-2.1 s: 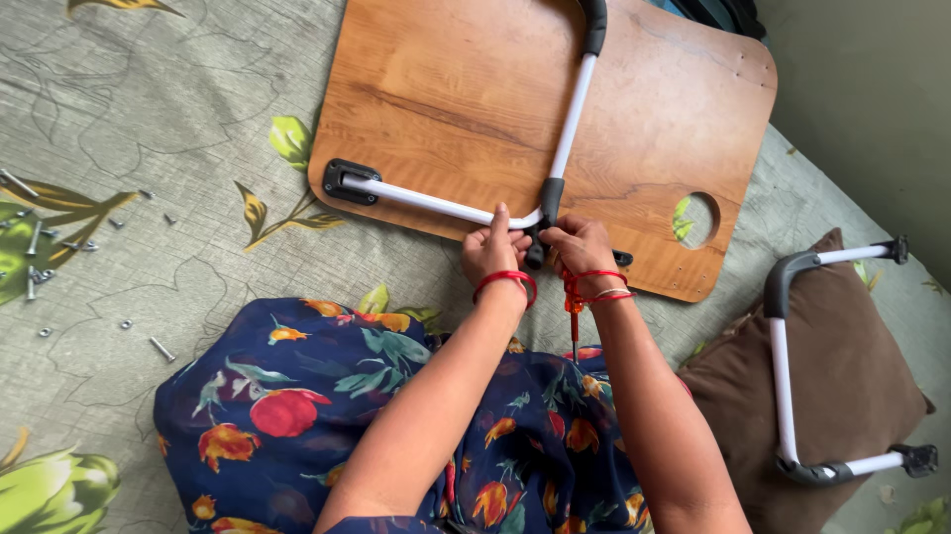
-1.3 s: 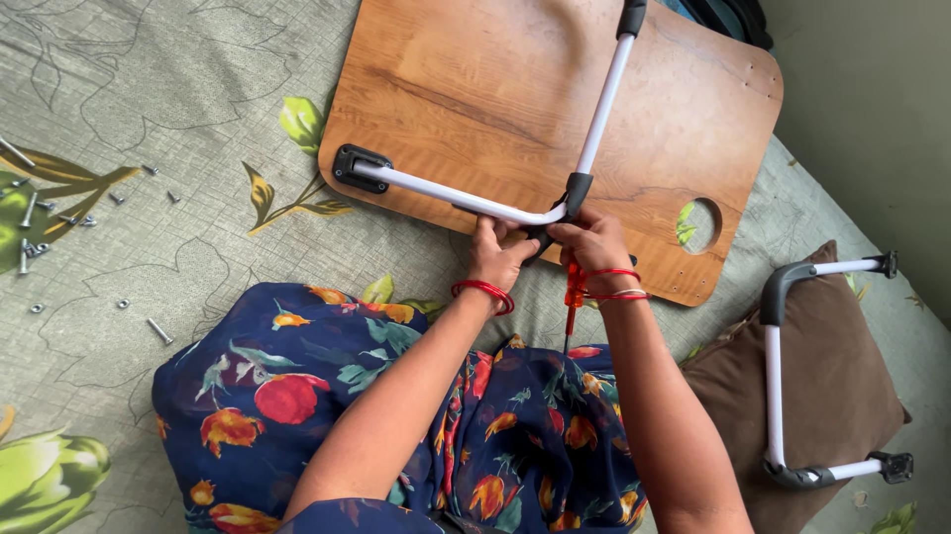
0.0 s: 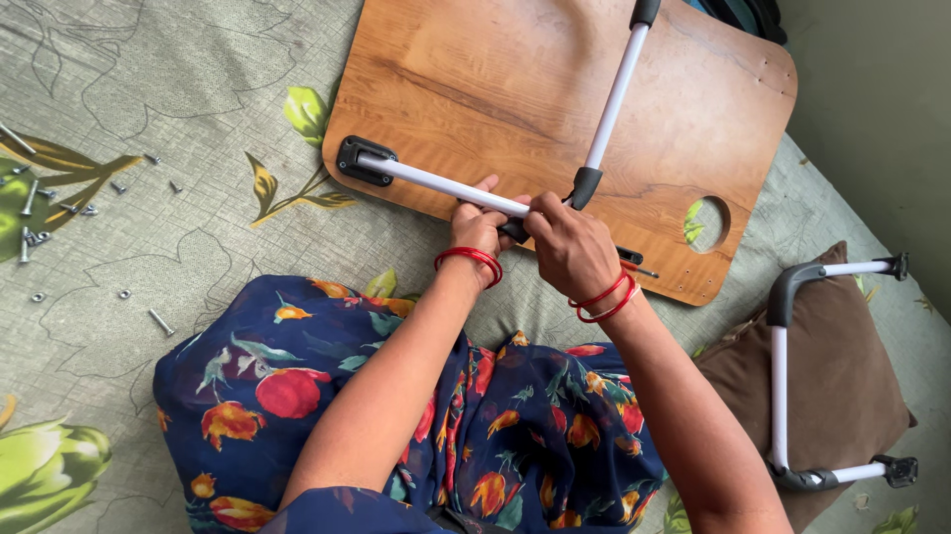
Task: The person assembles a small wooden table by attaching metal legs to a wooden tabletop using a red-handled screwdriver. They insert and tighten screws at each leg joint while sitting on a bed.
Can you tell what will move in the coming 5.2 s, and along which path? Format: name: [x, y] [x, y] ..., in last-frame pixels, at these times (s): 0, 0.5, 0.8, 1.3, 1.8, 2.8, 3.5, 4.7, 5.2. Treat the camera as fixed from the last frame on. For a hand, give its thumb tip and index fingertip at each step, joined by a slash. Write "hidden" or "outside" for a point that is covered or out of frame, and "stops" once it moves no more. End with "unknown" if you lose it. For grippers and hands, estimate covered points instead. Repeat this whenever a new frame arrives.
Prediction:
red-handled screwdriver: [624, 264] hidden hidden hidden [574, 222] [403, 170] [375, 171] [409, 188] [416, 188]
black plastic corner cover: [516, 230] [515, 215] [521, 211] [527, 208] [551, 212] stops
left hand: [508, 212]/[495, 177] [499, 207]/[485, 177] [504, 198]/[492, 182] [524, 194]/[528, 201] [337, 187]/[330, 178] [322, 146]/[350, 154] [325, 144]/[356, 157] [360, 150]/[364, 149] [414, 182]/[424, 128]
right hand: [535, 230]/[534, 225] [531, 224]/[530, 209] [524, 222]/[532, 210] [532, 220]/[535, 209] [582, 143]/[578, 138] [491, 163]/[468, 162] [452, 171]/[431, 164] [412, 202]/[430, 180] [408, 201]/[417, 163]

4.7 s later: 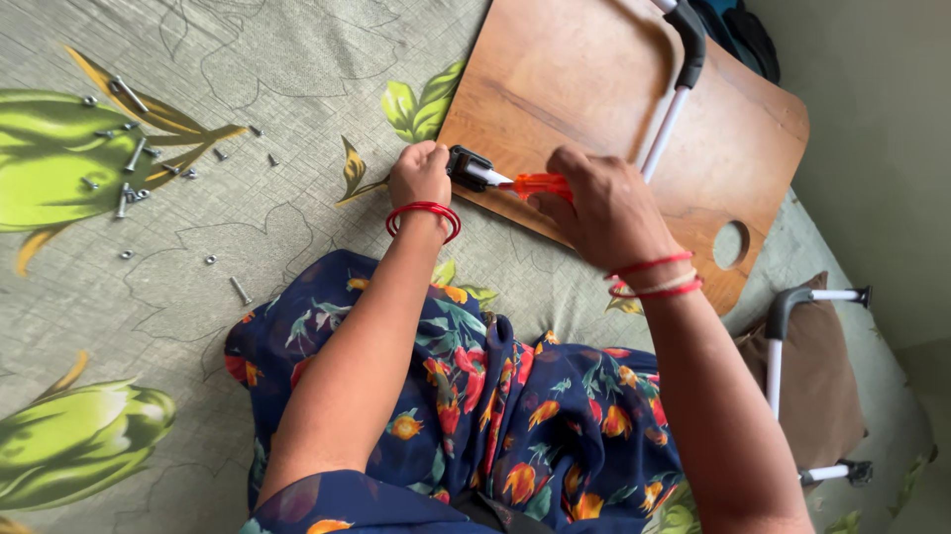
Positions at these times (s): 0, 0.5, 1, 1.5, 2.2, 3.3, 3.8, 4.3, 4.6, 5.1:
red-handled screwdriver: [535, 185] [535, 186] [560, 170] [559, 159] [558, 183] [557, 198] [554, 189] [579, 195] stops
left hand: [440, 142]/[438, 141] [517, 180]/[534, 130] [516, 177]/[530, 145] [503, 122]/[525, 114] [417, 154]/[442, 159] [591, 238]/[542, 167] [595, 222]/[539, 156] [599, 216]/[560, 159] [592, 213]/[551, 161] [584, 202]/[569, 183]
right hand: [537, 198]/[557, 179] [524, 197]/[542, 162] [544, 178]/[581, 167] [554, 193]/[537, 165] [581, 191]/[573, 179] [573, 211]/[552, 194] [571, 198]/[582, 186] [612, 188]/[624, 176] [602, 202]/[599, 198] [607, 185]/[622, 185]

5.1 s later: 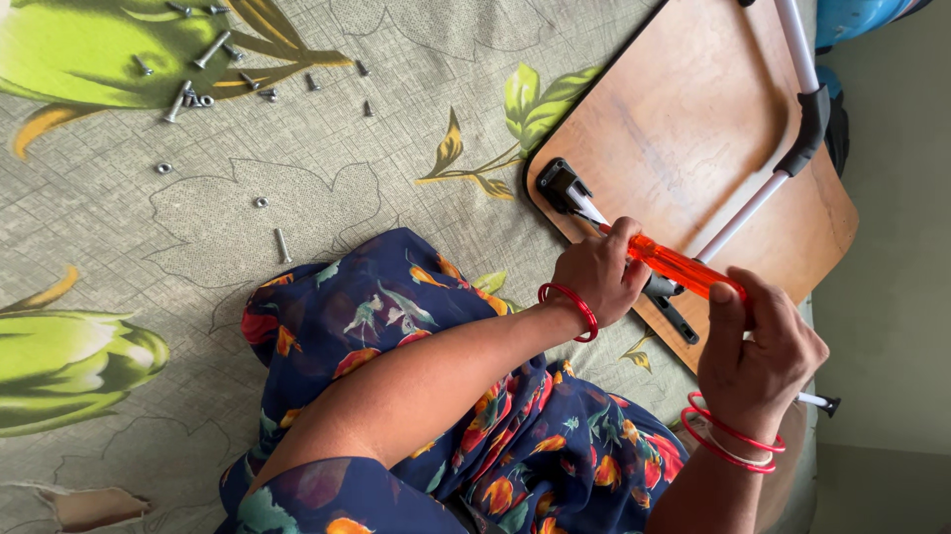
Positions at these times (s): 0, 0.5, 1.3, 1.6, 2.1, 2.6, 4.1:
right hand: [722, 270]/[731, 274] [708, 277]/[742, 259] [720, 266]/[726, 267] [690, 281]/[702, 287] [716, 282]/[713, 282] [658, 284]/[673, 262] [683, 296]/[707, 276]

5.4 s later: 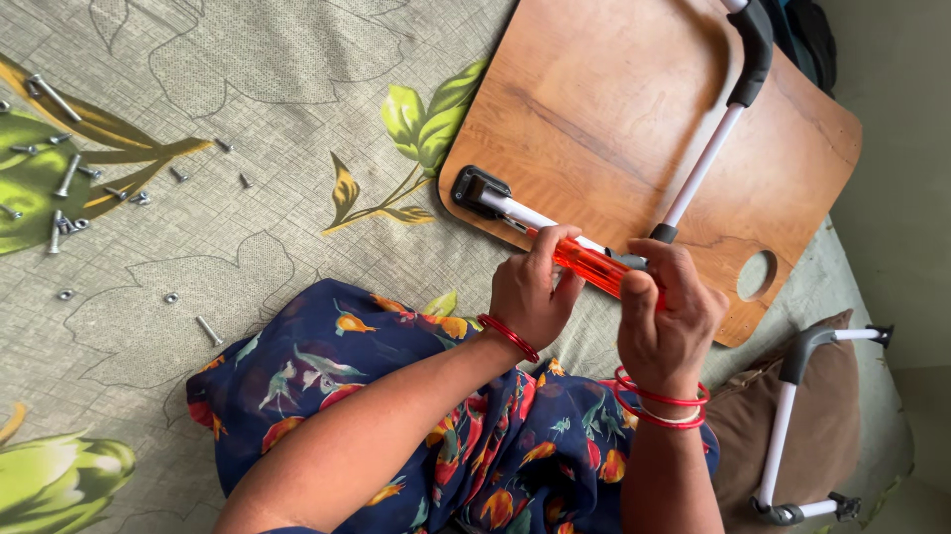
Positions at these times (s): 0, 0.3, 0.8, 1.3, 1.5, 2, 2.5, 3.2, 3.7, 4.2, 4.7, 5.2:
red-handled screwdriver: [576, 258] [577, 249] [582, 260] [559, 245] [568, 242] [563, 252] [574, 253] [571, 252] [574, 249] [576, 258] [613, 265] [506, 288]
small metal screw: hidden hidden hidden hidden hidden hidden hidden hidden [504, 215] [503, 225] [499, 205] [364, 196]
left hand: [581, 266]/[574, 227] [581, 261]/[566, 215] [570, 268]/[552, 214] [517, 240]/[503, 218] [518, 238]/[504, 217] [518, 235]/[505, 218] [517, 234]/[507, 219] [523, 235]/[508, 218] [523, 236]/[508, 218] [530, 235]/[523, 221] [509, 193]/[524, 216] [289, 154]/[313, 171]
right hand: [628, 261]/[636, 246] [611, 264]/[633, 248] [634, 257]/[640, 244] [588, 261]/[611, 244] [620, 244]/[634, 228] [600, 270]/[613, 262] [621, 254]/[637, 240] [618, 260]/[635, 245] [614, 252]/[631, 238] [617, 271]/[636, 265] [679, 288]/[700, 284] [585, 303]/[590, 288]

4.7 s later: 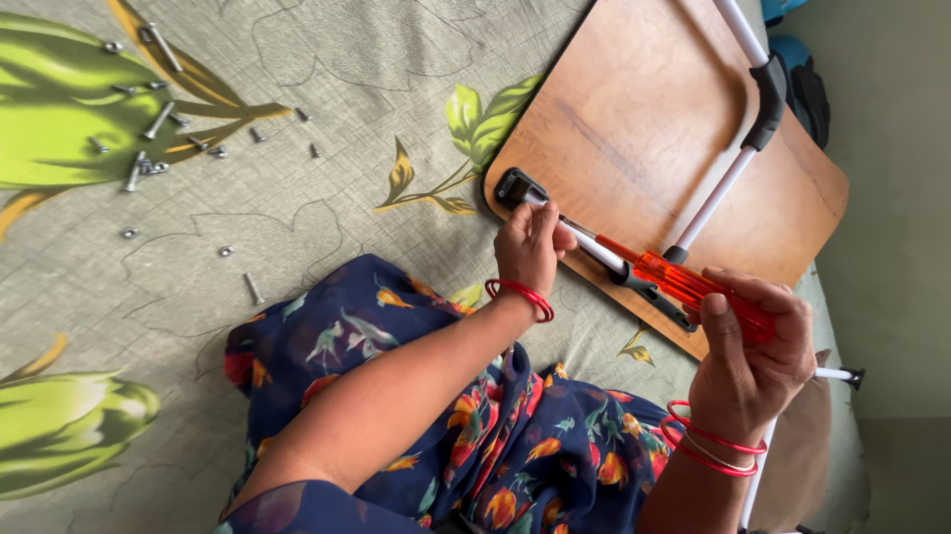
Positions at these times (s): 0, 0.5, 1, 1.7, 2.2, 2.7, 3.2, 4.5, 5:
red-handled screwdriver: [654, 268] [562, 273] [546, 256] [594, 218] [574, 206] [583, 191] [529, 185] [568, 203] [562, 202]
small metal screw: [541, 209] [425, 187] [281, 159] stops
left hand: [551, 200]/[560, 223] [358, 136]/[374, 155] [402, 149]/[417, 142] [440, 166]/[476, 168] [448, 161]/[487, 171] [453, 163]/[489, 172] [487, 195]/[498, 185] [490, 190]/[505, 184] [486, 172]/[510, 189]
right hand: [715, 294]/[734, 292] [634, 294]/[639, 280] [623, 254]/[631, 241] [630, 232]/[661, 211] [601, 209]/[630, 189] [622, 178]/[642, 162] [604, 142]/[560, 191] [599, 174]/[636, 196] [585, 193]/[613, 208]

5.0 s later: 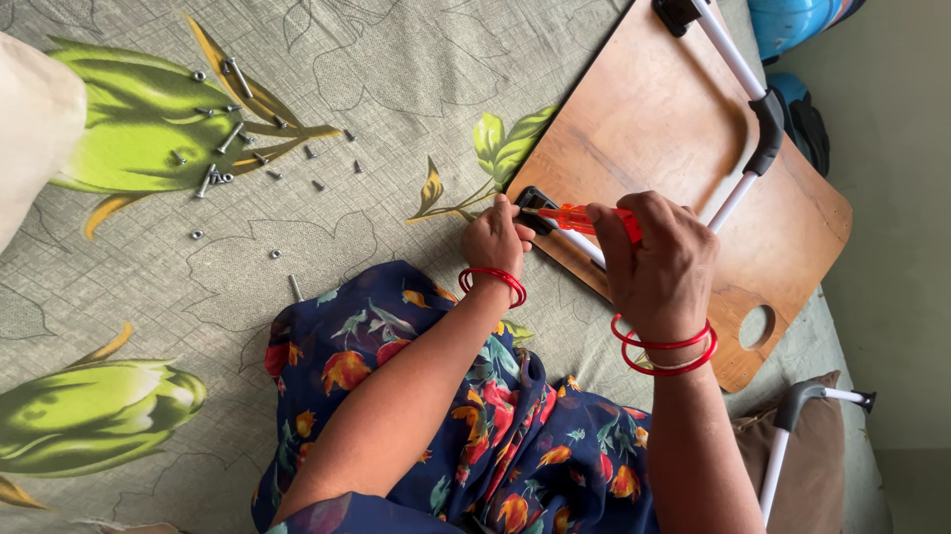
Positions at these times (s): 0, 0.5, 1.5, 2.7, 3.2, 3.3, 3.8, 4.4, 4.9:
right hand: [594, 209]/[620, 222] [578, 226]/[582, 213] [595, 238]/[600, 218] [600, 220]/[612, 206] [605, 234]/[611, 212] [593, 236]/[611, 209] [600, 241]/[604, 223] [619, 224]/[627, 218] [612, 225]/[639, 192]

